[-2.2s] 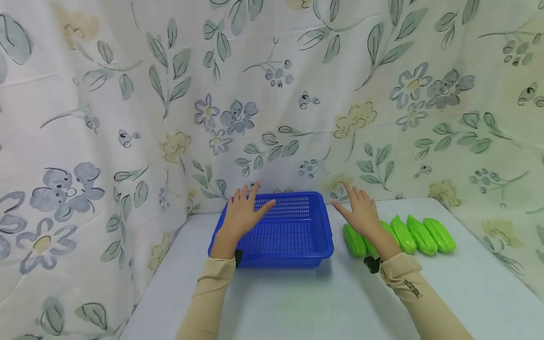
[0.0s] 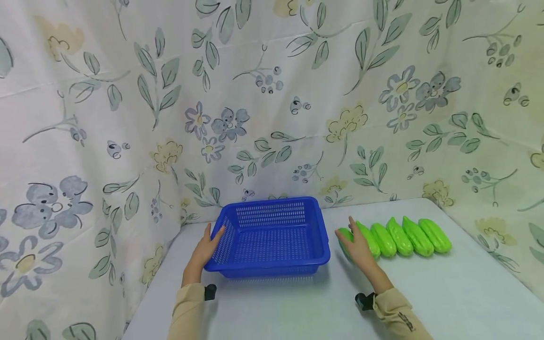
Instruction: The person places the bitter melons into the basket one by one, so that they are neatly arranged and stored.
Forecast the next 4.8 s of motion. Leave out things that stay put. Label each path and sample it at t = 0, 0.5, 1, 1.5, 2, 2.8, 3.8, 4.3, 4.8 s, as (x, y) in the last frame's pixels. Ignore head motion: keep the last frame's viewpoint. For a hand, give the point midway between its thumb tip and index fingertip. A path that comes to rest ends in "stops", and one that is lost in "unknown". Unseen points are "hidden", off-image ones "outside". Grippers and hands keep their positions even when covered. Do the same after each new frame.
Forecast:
green bitter melon: (347, 244) (347, 244) (345, 243) (344, 243) (340, 246) (340, 242) (345, 232) (345, 224) (341, 213)
right hand: (345, 225) (347, 228) (347, 230) (347, 232) (342, 237) (340, 239) (345, 229) (346, 219) (341, 208)

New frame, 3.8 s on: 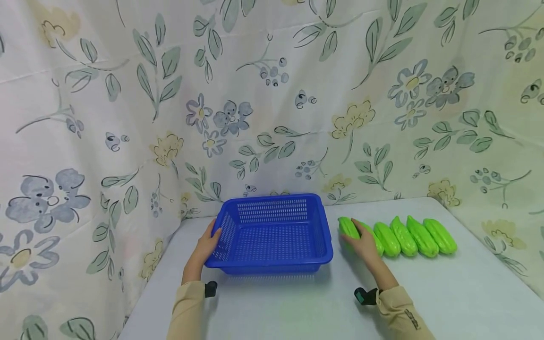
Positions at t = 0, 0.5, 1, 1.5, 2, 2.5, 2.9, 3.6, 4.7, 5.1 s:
green bitter melon: (349, 231) (350, 224) (346, 212) (336, 202) (320, 199) (300, 196) (281, 196) (255, 199) (236, 214) (233, 217)
right hand: (349, 228) (350, 218) (346, 206) (335, 196) (318, 192) (297, 190) (279, 191) (252, 195) (233, 209) (230, 213)

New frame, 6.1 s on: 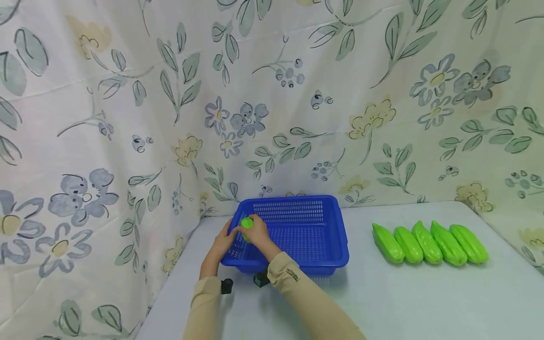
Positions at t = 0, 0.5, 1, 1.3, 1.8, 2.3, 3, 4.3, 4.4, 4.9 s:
green bitter melon: (247, 227) (250, 234) (252, 240) (253, 242) (254, 244) (250, 250) stops
right hand: (243, 222) (245, 227) (249, 231) (250, 231) (248, 236) (247, 237) (245, 238) (257, 223) (258, 221) (265, 216)

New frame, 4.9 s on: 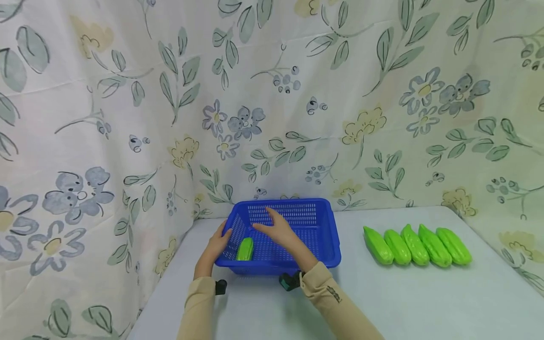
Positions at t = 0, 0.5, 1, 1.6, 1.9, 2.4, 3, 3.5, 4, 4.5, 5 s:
right hand: (260, 217) (270, 211) (278, 209) (291, 208) (300, 207) (313, 205) (331, 205) (346, 206) (358, 215) (363, 222) (366, 225)

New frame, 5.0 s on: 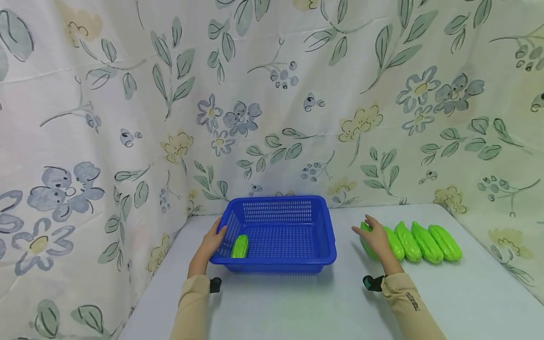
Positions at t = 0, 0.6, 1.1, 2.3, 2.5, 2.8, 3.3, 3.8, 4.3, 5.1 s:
green bitter melon: (368, 240) (366, 238) (362, 236) (348, 213) (343, 210) (338, 205) (324, 201) (311, 202) (297, 205) (277, 210)
right hand: (362, 223) (363, 226) (361, 223) (347, 200) (342, 197) (336, 191) (321, 186) (308, 187) (294, 191) (273, 196)

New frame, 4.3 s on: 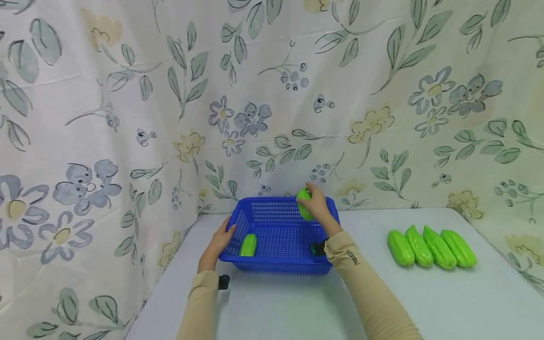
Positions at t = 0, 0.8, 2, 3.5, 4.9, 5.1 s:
green bitter melon: (305, 205) (285, 210) (265, 224) (259, 244) (264, 245) (264, 245)
right hand: (302, 191) (282, 196) (258, 212) (253, 227) (271, 217) (279, 216)

